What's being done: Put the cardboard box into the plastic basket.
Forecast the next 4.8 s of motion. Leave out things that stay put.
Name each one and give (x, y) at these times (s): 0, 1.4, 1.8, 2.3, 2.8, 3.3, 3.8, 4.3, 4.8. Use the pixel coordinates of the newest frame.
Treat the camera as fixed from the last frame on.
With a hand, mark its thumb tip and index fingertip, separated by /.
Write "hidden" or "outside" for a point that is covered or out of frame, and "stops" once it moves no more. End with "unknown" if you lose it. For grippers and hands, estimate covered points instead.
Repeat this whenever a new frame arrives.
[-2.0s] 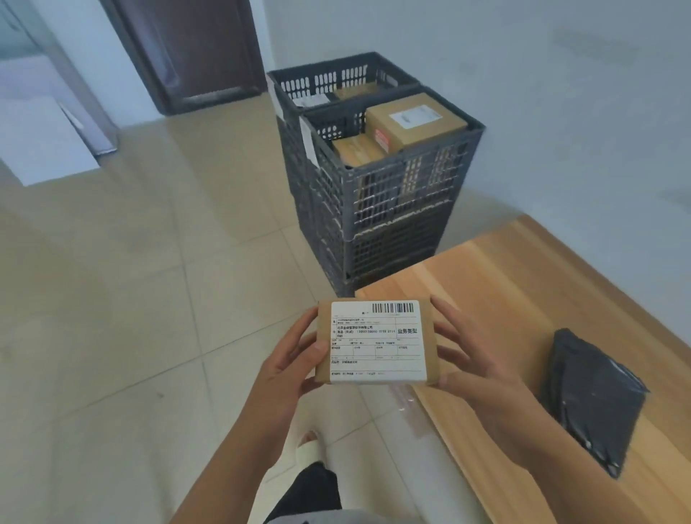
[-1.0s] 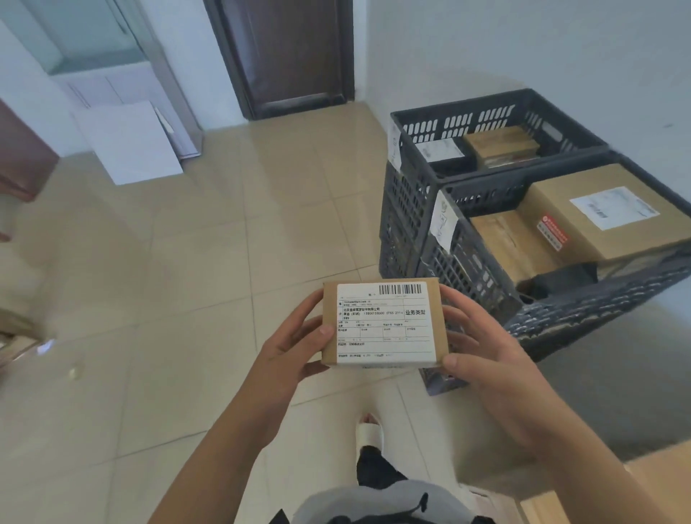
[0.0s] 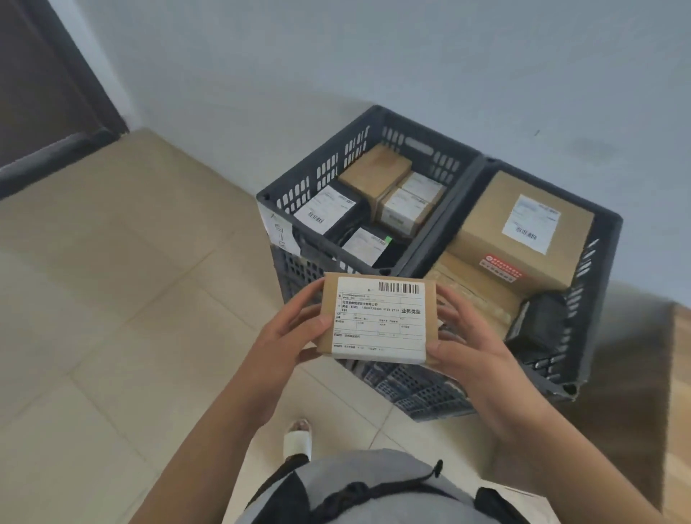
small cardboard box with white label: (379, 319) (479, 281) (479, 290) (484, 307) (450, 309) (449, 312) (461, 296) (466, 285) (457, 269)
left hand: (325, 316)/(332, 280) (467, 255)/(471, 242) (447, 280)/(482, 243) (442, 248)/(459, 221) (425, 254)/(443, 238) (424, 255)/(442, 241) (425, 259)/(442, 247) stops
right hand: (422, 347)/(427, 285) (477, 287)/(511, 249) (492, 295)/(526, 263) (492, 313)/(506, 274) (444, 315)/(460, 286) (446, 320)/(460, 286) (478, 279)/(478, 276) (466, 278)/(507, 278) (464, 261)/(496, 269)

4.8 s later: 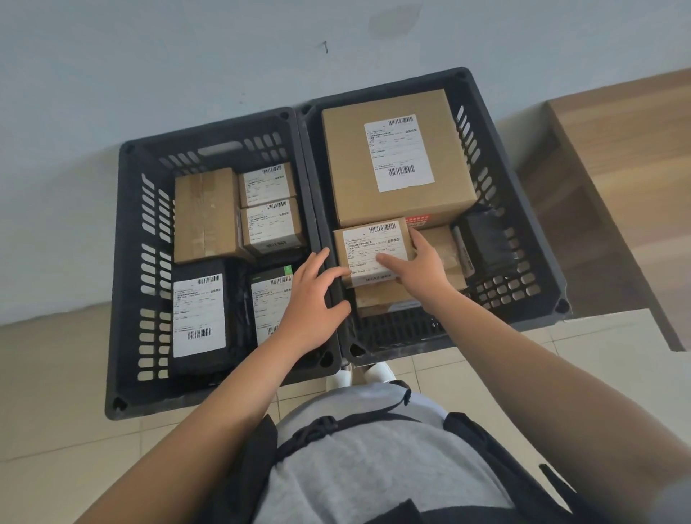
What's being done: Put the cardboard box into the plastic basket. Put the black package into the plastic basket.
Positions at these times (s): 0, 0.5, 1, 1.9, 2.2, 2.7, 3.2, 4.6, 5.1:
left hand: (347, 299)/(351, 267) (347, 298)/(353, 268) (349, 300)/(354, 272) (453, 300)/(469, 289) (604, 356)/(639, 353) outside outside outside outside
right hand: (379, 255)/(409, 227) (400, 231)/(430, 222) (416, 245)/(453, 209) (539, 316)/(533, 299) outside outside outside outside outside

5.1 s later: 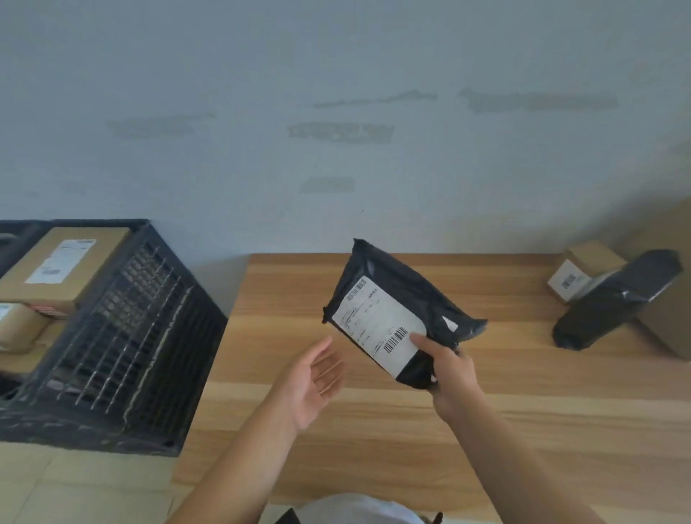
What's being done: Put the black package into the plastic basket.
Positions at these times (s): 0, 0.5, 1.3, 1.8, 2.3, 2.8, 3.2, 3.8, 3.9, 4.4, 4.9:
crinkled black plastic package: (397, 316) (352, 307) (294, 344) (285, 348) (251, 365) (81, 512) outside outside outside outside outside
left hand: (336, 339)/(338, 348) (316, 329)/(321, 312) (206, 363)/(225, 323) (193, 381)/(214, 326) (189, 412)/(174, 371) outside outside outside outside outside outside
right hand: (408, 339)/(418, 334) (357, 339)/(347, 336) (330, 354)/(312, 358) (324, 346)/(314, 346) (283, 336)/(264, 336) (90, 455)/(62, 471) outside outside outside outside outside

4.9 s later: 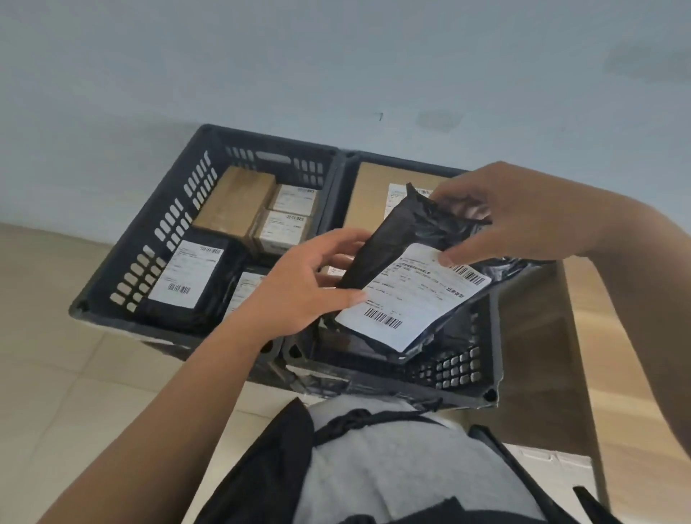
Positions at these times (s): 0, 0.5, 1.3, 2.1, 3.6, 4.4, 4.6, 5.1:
crinkled black plastic package: (419, 277) (372, 339) (323, 344) (324, 347) (334, 353) stops
left hand: (365, 294)/(378, 238) (305, 300)/(299, 265) (307, 300)/(302, 268) (308, 302)/(303, 268) (307, 302)/(301, 268) (393, 484)/(405, 464) outside outside
right hand: (433, 258)/(427, 235) (394, 340)/(385, 314) (334, 339)/(328, 327) (344, 347)/(332, 338) (360, 334)/(351, 326) (456, 503)/(446, 509) outside outside

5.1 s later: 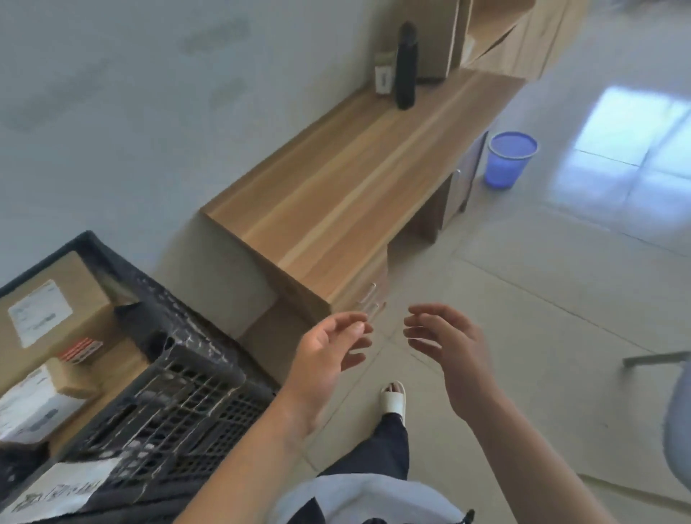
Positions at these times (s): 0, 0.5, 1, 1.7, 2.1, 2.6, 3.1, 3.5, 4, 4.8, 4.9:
boxy black plastic package: (406, 66) (406, 66) (406, 66) (406, 66) (401, 76) (409, 77) (443, 84) (466, 81) (484, 49) (506, 75) (512, 80)
left hand: (357, 326)/(368, 321) (449, 163)/(456, 160) (487, 110)/(493, 103) (442, 53)/(418, 52) (419, 41)/(396, 41) (423, 38)/(410, 44) (453, 52)/(455, 69) (501, 34)/(502, 57) outside/(504, 17) (540, 42)/(523, 38) (549, 38)/(531, 34)
right hand: (419, 319)/(408, 314) (534, 168)/(526, 158) (563, 104)/(556, 98) (550, 53)/(542, 52) (532, 34)/(525, 33) (497, 26)/(492, 20) (485, 70)/(467, 46) (491, 54)/(480, 36) outside/(513, 13) (540, 41)/(516, 16) (539, 45)/(511, 33)

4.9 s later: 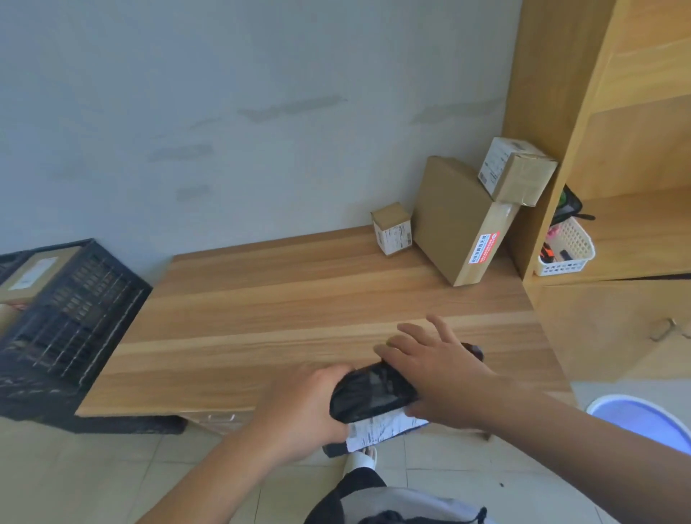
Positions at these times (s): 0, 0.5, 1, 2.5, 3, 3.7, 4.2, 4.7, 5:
boxy black plastic package: (389, 398) (386, 361) (413, 347) outside outside outside outside outside outside
left hand: (350, 424)/(359, 381) (354, 370)/(301, 310) (364, 402)/(365, 350) outside outside outside outside outside outside
right hand: (402, 403)/(371, 344) (404, 372)/(405, 351) (442, 357)/(426, 335) outside outside outside outside outside outside

